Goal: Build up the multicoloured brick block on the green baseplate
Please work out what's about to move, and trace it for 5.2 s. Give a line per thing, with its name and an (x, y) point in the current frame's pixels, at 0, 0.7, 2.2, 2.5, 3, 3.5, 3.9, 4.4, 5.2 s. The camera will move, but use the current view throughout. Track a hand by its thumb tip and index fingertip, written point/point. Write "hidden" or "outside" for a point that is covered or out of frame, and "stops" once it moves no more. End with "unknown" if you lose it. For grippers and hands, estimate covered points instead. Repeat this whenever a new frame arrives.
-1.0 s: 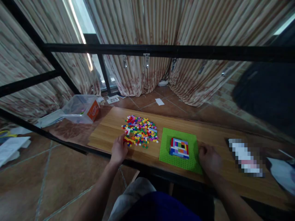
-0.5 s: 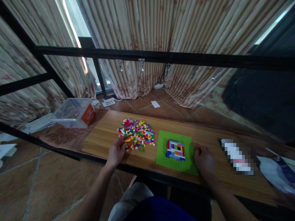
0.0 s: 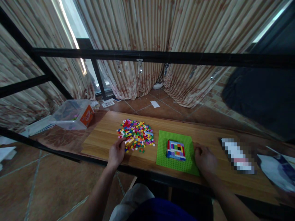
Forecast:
long yellow brick: (130, 141) (148, 153) hidden hidden hidden hidden hidden hidden hidden
long red brick: hidden (144, 154) (133, 153) (134, 149) (134, 148) (133, 144) hidden hidden hidden
left hand: (124, 142)/(126, 139) (143, 155)/(144, 154) (131, 153)/(134, 151) (133, 150)/(135, 148) (132, 150)/(135, 148) (131, 145)/(133, 142) (136, 136)/(138, 132) (140, 142)/(142, 145) (138, 150)/(137, 155)
right hand: (198, 149)/(197, 147) (199, 148)/(198, 147) (138, 138)/(135, 138) (142, 127)/(140, 127) (139, 126)/(139, 125) (139, 132)/(140, 132) (143, 135)/(144, 135) (140, 142)/(139, 141) (147, 144)/(144, 153)

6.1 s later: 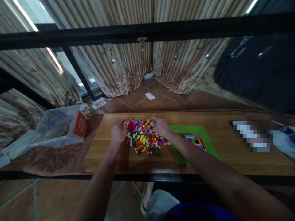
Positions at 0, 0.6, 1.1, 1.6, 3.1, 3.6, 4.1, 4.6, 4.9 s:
left hand: (126, 122)/(127, 121) (137, 119)/(140, 119) (140, 119)/(144, 120) (124, 126)/(124, 122) (134, 138)/(133, 132) stops
right hand: (153, 122)/(150, 122) (150, 122)/(146, 122) (149, 123)/(145, 123) (145, 121)/(141, 116) (159, 133)/(154, 131) (158, 121)/(158, 121) (151, 123)/(151, 127) (143, 126)/(141, 130) (151, 125)/(147, 125)

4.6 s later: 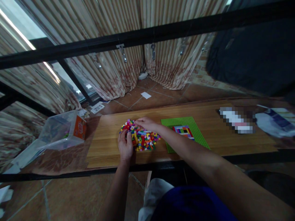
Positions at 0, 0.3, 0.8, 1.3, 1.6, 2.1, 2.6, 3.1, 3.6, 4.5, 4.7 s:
small green brick: hidden hidden hidden (145, 141) (147, 145) (148, 152) (148, 156) (141, 153) (146, 150) hidden hidden
small pink brick: hidden hidden hidden hidden hidden (153, 152) (152, 155) (147, 153) hidden hidden hidden
left hand: (129, 133)/(129, 130) (128, 133)/(128, 130) (128, 134)/(126, 130) (149, 143)/(148, 139) (154, 147)/(149, 144) (158, 156)/(153, 154) (157, 159)/(152, 157) (150, 153)/(145, 152) (151, 151)/(149, 150) (137, 140)/(138, 141) (138, 136)/(139, 135)
right hand: (135, 122)/(134, 127) (143, 120)/(140, 121) (144, 130)/(142, 130) (149, 142)/(146, 144) (149, 144)/(149, 146) (153, 152)/(155, 155) (153, 154)/(154, 158) (149, 137)/(148, 137) (148, 149)/(147, 149) (154, 135)/(152, 136) (154, 133)/(153, 134)

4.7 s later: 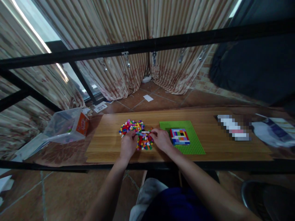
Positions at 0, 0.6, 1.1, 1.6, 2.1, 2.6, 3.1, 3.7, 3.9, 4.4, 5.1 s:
left hand: (136, 136)/(137, 135) (137, 145)/(136, 141) (145, 151)/(146, 147) (130, 147)/(126, 142) (134, 145)/(132, 140) (141, 140)/(141, 138) (143, 141)/(142, 140) (142, 141)/(140, 140) (143, 142)/(141, 141) stops
right hand: (152, 134)/(150, 135) (161, 136)/(158, 135) (151, 132)/(146, 129) (150, 137)/(150, 135) (153, 134)/(152, 133) (144, 138)/(142, 138) (146, 137)/(145, 138) (140, 140)/(140, 142) (142, 140)/(141, 142) (148, 133)/(144, 132) (141, 141)/(141, 143)

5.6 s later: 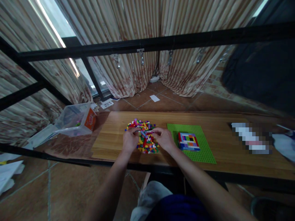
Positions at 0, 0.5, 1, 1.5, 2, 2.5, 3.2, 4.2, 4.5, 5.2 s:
small yellow brick: hidden hidden hidden hidden hidden hidden hidden hidden (139, 138) (146, 144)
left hand: (137, 133)/(141, 130) (132, 129)/(136, 128) (148, 137)/(145, 136) (153, 148)/(153, 152) (140, 134)/(141, 132) (137, 136)/(141, 133) (144, 151)/(134, 138) (136, 145)/(133, 139) (136, 144)/(133, 137) (144, 147)/(142, 141)
right hand: (153, 134)/(151, 133) (157, 137)/(153, 138) (147, 136)/(145, 134) (153, 147)/(151, 149) (155, 135)/(152, 133) (160, 142)/(157, 142) (152, 151)/(153, 138) (142, 138)/(141, 139) (142, 139)/(142, 140) (150, 143)/(147, 146)

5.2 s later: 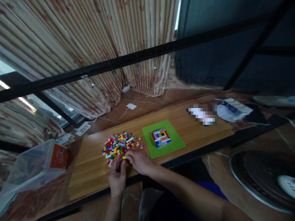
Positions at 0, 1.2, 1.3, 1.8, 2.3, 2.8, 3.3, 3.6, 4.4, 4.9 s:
small yellow brick: (124, 158) (161, 131) stops
right hand: (127, 156)/(126, 160) (162, 129)/(160, 131) (162, 129)/(160, 131) (163, 129)/(161, 132) (162, 129)/(161, 132) (162, 129)/(161, 132) (163, 129)/(161, 132) (163, 129)/(162, 133) (163, 130)/(162, 134) (175, 125)/(172, 126)

